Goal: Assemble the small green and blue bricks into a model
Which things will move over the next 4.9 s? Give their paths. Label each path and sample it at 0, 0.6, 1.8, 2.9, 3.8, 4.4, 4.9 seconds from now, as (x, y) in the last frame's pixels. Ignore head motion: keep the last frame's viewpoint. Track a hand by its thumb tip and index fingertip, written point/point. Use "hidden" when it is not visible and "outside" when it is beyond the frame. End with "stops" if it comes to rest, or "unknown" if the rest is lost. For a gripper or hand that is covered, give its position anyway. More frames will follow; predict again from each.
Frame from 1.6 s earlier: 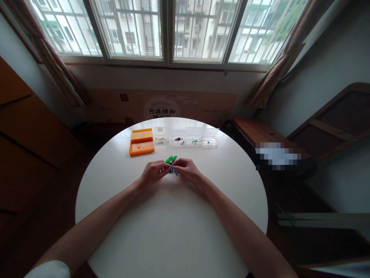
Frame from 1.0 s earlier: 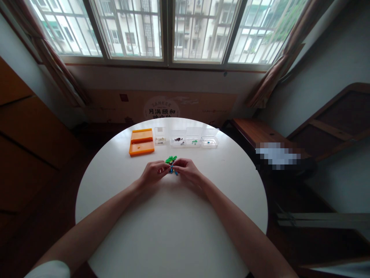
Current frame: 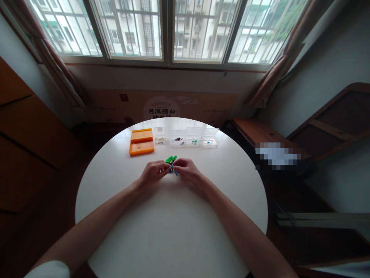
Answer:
small blue brick piece: (172, 167) (176, 162) hidden (204, 139) stops
small blue brick piece: (176, 174) (176, 174) (176, 174) (176, 174) (176, 173) (176, 171) (168, 167)
right hand: (173, 168)/(172, 166) (177, 162)/(177, 161) (208, 143)/(208, 142) (179, 163)/(177, 164) (176, 175)/(179, 175) (178, 173)/(179, 176) (169, 169)/(169, 172)

